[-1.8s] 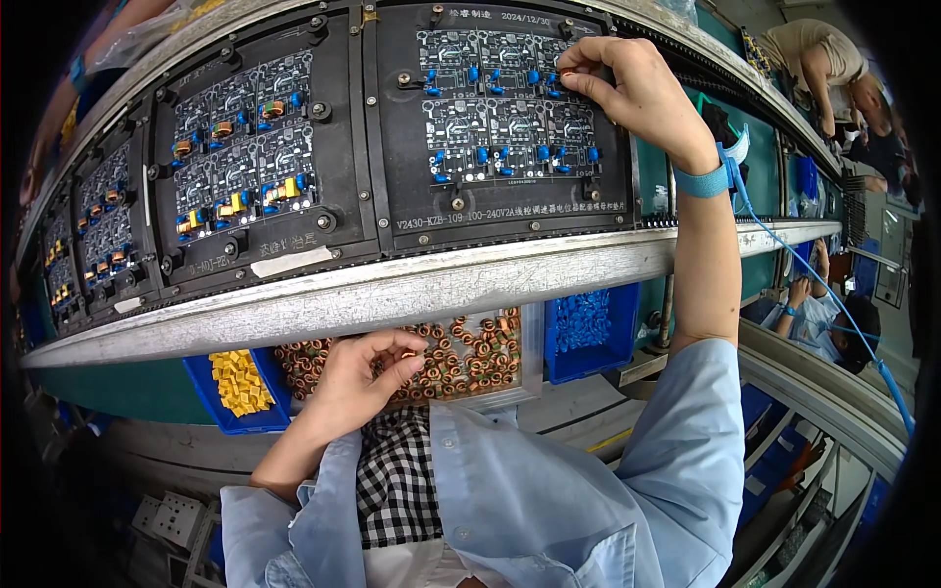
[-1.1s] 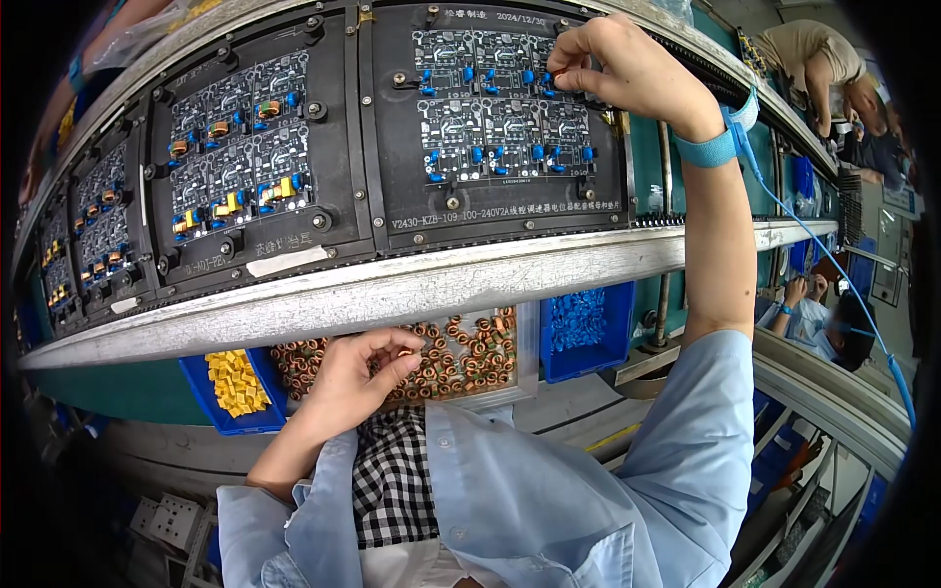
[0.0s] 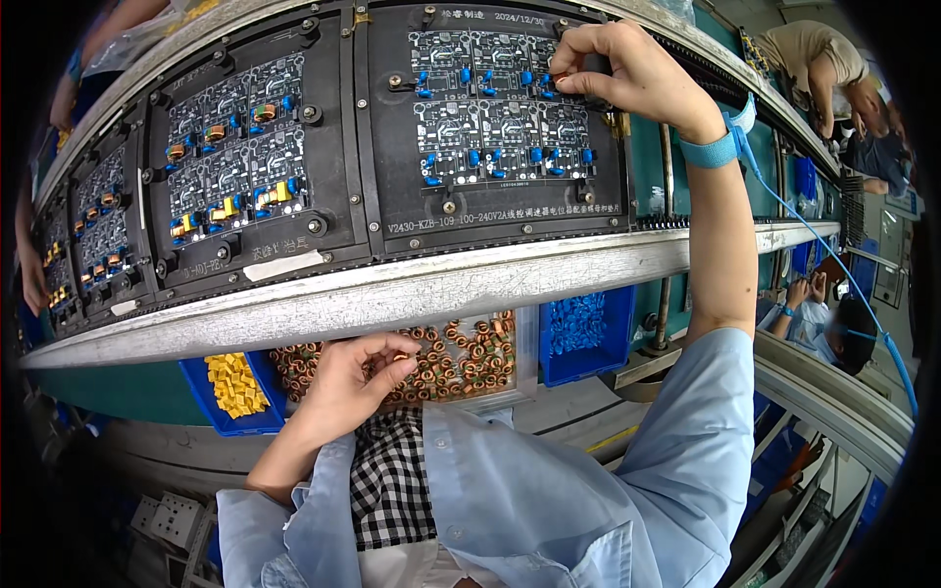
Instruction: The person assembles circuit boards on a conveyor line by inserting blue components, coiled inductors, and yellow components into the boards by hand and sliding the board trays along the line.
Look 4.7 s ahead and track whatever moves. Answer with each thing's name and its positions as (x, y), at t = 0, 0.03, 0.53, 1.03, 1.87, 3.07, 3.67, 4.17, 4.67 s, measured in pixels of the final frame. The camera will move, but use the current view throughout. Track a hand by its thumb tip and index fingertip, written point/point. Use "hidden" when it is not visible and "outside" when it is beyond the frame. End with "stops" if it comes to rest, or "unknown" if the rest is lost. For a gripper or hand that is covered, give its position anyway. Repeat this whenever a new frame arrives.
copper coil inductor: (401, 357) (403, 359) (388, 347) (380, 250) hidden (318, 251) hidden hidden hidden
left hand: (409, 370)/(416, 354) (410, 373)/(416, 356) (397, 360)/(407, 337) (385, 267)/(398, 244) unknown
right hand: (569, 95)/(564, 83) (569, 94)/(564, 83) (565, 90)/(562, 79) (567, 86)/(562, 74) (566, 87)/(567, 79) (619, 117)/(622, 122) (431, 341)/(434, 333) (431, 350)/(427, 347) (430, 357)/(426, 346)

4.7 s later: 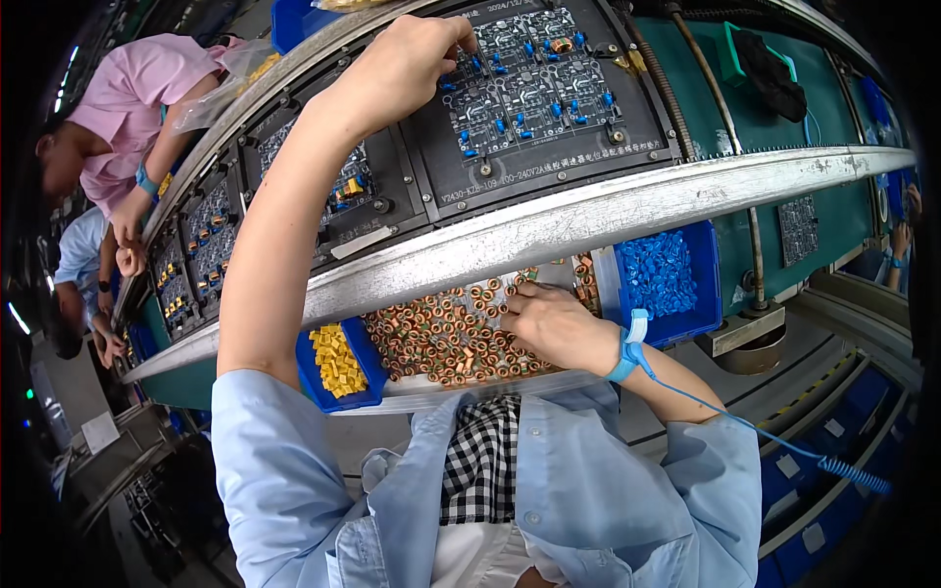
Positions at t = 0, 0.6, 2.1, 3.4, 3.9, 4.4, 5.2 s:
left hand: (443, 61)/(460, 48) (452, 64)/(475, 44) (448, 62)/(460, 39) (443, 70)/(455, 54) (509, 321)/(523, 286) (508, 322)/(522, 289) (499, 318)/(508, 276)
right hand: (521, 334)/(517, 324) (520, 331)/(519, 326) (517, 330)/(520, 326) (519, 347)/(524, 347) (528, 72)/(516, 72) (537, 48)/(522, 42) (539, 48)/(525, 47)

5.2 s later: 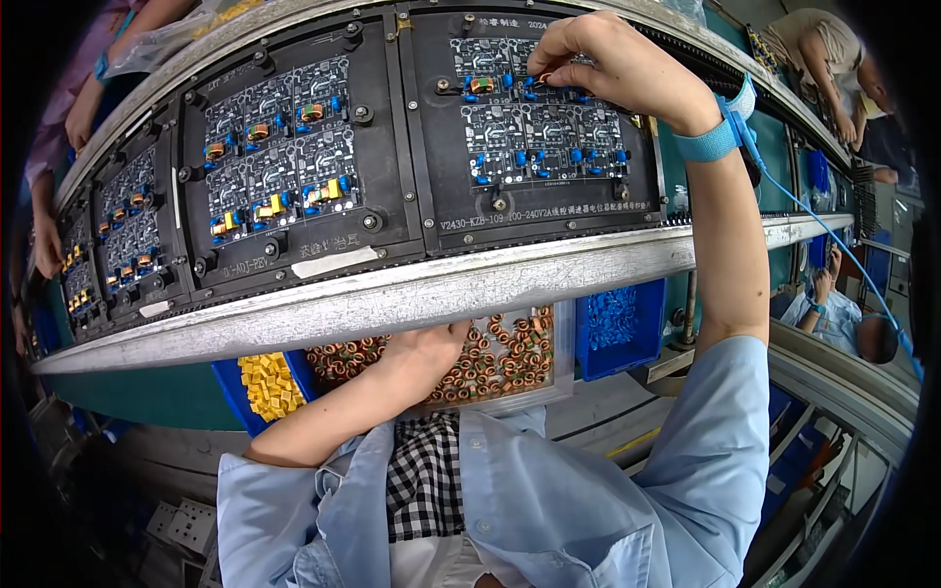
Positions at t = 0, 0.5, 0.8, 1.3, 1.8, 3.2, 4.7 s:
left hand: (445, 339)/(458, 297) (440, 337)/(468, 295) (414, 316)/(457, 290) (401, 305)/(446, 276) (407, 305)/(456, 282) (425, 328)/(449, 302) (427, 332)/(452, 304)
right hand: (563, 80)/(547, 73) (558, 82)/(542, 74) (556, 81)/(542, 72) (559, 80)/(548, 71) (553, 81)/(539, 72) (538, 86)/(530, 71) (538, 83)/(531, 70)

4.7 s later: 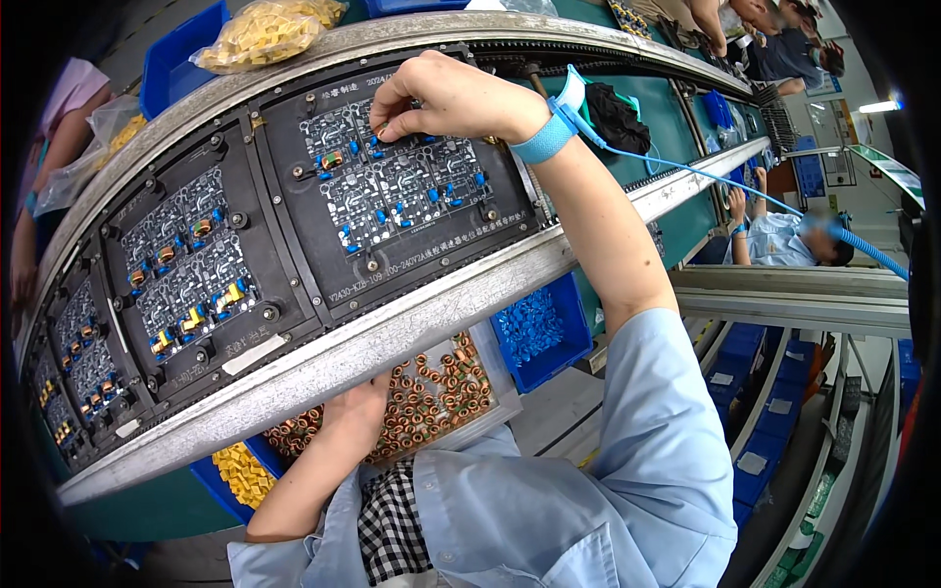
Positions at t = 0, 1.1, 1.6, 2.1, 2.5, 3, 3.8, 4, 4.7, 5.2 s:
left hand: (369, 390)/(383, 359) (354, 384)/(384, 345) (376, 394)/(392, 342) (372, 397)/(391, 344) (388, 403)/(406, 367) (322, 272)/(329, 245) (345, 209)/(352, 196) (345, 211)/(352, 199) (350, 209)/(356, 194) (350, 209)/(360, 192)
right hand: (389, 136)/(381, 125) (397, 133)/(392, 126) (408, 136)/(397, 131) (399, 135)/(393, 126) (395, 130)/(394, 123) (502, 117)/(512, 102) unknown

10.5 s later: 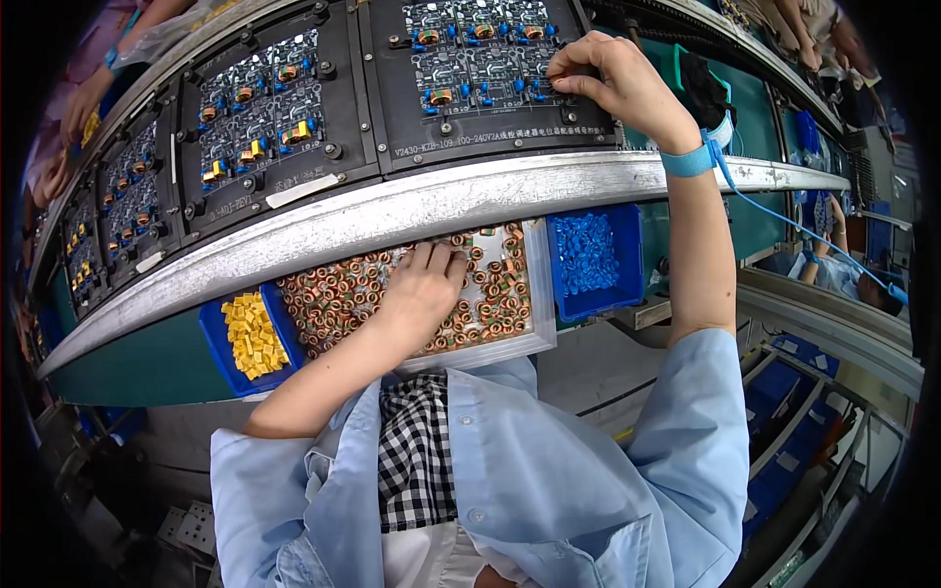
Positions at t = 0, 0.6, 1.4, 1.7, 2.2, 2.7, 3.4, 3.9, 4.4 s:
left hand: (445, 276)/(451, 255) (440, 284)/(452, 257) (439, 285)/(452, 260) (439, 286)/(452, 262) (439, 294)/(454, 264) (435, 292)/(454, 262) (443, 283)/(453, 259) (463, 305)/(469, 285) (493, 81)/(497, 74)
right hand: (561, 81)/(556, 71) (564, 83)/(558, 75) (561, 81)/(556, 73) (543, 79)/(535, 71) (564, 88)/(555, 79) (545, 91)/(542, 81) (557, 90)/(556, 83) (555, 94)/(551, 85) (600, 78)/(600, 71)

